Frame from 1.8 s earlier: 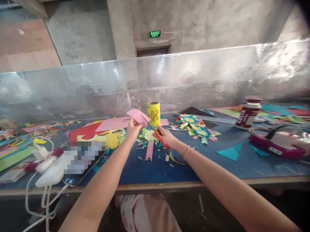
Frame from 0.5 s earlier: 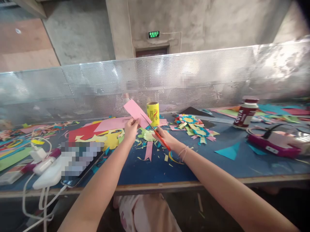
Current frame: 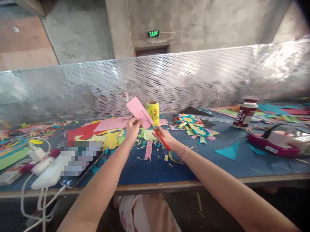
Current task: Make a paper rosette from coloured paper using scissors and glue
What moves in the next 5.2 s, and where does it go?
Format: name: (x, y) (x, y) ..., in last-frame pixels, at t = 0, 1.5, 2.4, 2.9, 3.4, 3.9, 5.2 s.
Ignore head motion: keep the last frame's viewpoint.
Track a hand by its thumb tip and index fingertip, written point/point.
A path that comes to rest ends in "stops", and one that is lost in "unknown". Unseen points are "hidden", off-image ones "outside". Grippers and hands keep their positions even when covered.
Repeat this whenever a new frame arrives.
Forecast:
red-handled scissors: (157, 133) (158, 132) (156, 132) (157, 131) (157, 132) (165, 136) (166, 131)
pink paper piece: (139, 113) (144, 114) (142, 116) (146, 118) (146, 118) (131, 114) (143, 121)
left hand: (142, 118)/(143, 119) (147, 121)/(147, 122) (142, 118)/(142, 120) (146, 121)/(146, 125) (146, 120)/(146, 122) (130, 115)/(129, 119) (141, 120)/(140, 120)
right hand: (151, 133)/(157, 135) (152, 131)/(156, 132) (151, 133)/(157, 133) (151, 131)/(156, 133) (151, 131)/(155, 132) (156, 138)/(159, 135) (159, 133)/(164, 132)

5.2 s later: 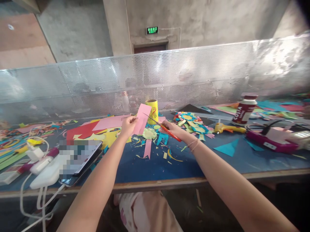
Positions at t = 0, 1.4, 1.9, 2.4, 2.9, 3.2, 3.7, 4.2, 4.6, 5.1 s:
red-handled scissors: (165, 130) (159, 128) (159, 128) (163, 123) (167, 120) (167, 126) (160, 129) (159, 127) (156, 130) (156, 132)
pink paper piece: (141, 119) (150, 122) (150, 122) (152, 126) hidden hidden hidden (144, 123) (128, 117) (127, 116)
pink paper strip: hidden hidden hidden hidden (138, 119) (130, 125) (116, 135) stops
left hand: (139, 119)/(139, 119) (151, 122)/(149, 123) (151, 122)/(149, 125) (155, 126)/(151, 129) (139, 120)/(138, 123) (130, 124)/(130, 125) (146, 126)/(144, 128) (150, 123)/(147, 125) (132, 114)/(132, 117) (136, 115)/(134, 118)
right hand: (158, 131)/(163, 130) (152, 126)/(155, 131) (153, 125)/(156, 131) unknown

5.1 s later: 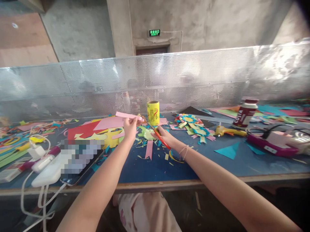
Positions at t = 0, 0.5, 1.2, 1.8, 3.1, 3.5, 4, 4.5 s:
pink paper piece: (129, 116) (131, 116) (132, 117) (133, 117) (131, 116) (130, 114) (130, 115) (130, 110)

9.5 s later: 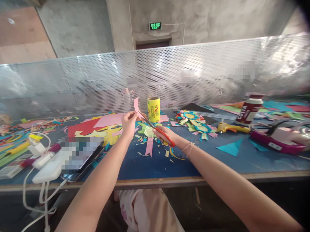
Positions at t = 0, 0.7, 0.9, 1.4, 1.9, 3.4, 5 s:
red-handled scissors: (157, 130) (157, 130) (157, 130) (157, 130) (157, 130) (157, 133) (174, 138)
pink paper piece: (138, 108) (139, 112) (140, 112) (139, 110) (139, 110) (133, 109) (163, 129)
left hand: (138, 112)/(137, 112) (139, 113)/(138, 113) (139, 113)/(138, 113) (139, 113)/(138, 113) (139, 113)/(138, 113) (134, 110)/(134, 113) (152, 137)/(146, 135)
right hand: (151, 131)/(157, 135) (150, 131)/(157, 134) (150, 131)/(157, 134) (150, 130)/(157, 134) (150, 130)/(159, 133) (149, 134)/(159, 136) (160, 125)/(161, 128)

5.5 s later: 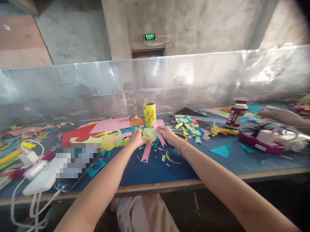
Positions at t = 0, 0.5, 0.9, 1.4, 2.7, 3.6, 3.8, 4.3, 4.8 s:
pink paper piece: (159, 134) (161, 126) (165, 124) (156, 128) (153, 138) (151, 134) (151, 134) (151, 134) (155, 128)
green paper rosette with pink tail: (149, 135) (153, 128) (153, 127) (146, 121) (144, 121) (141, 118) (141, 118) (140, 119) hidden
left hand: (148, 141)/(142, 133) (145, 126)/(141, 124) (153, 132)/(151, 132) (146, 126)/(146, 125) (145, 125)/(145, 122) (143, 123)/(141, 122) stops
right hand: (155, 129)/(156, 132) (160, 122)/(161, 125) (164, 117)/(165, 122) (155, 129)/(157, 131) (150, 134)/(149, 133) (151, 135)/(150, 135) (151, 135)/(151, 135) (150, 136)/(151, 136) (154, 131)/(156, 131)

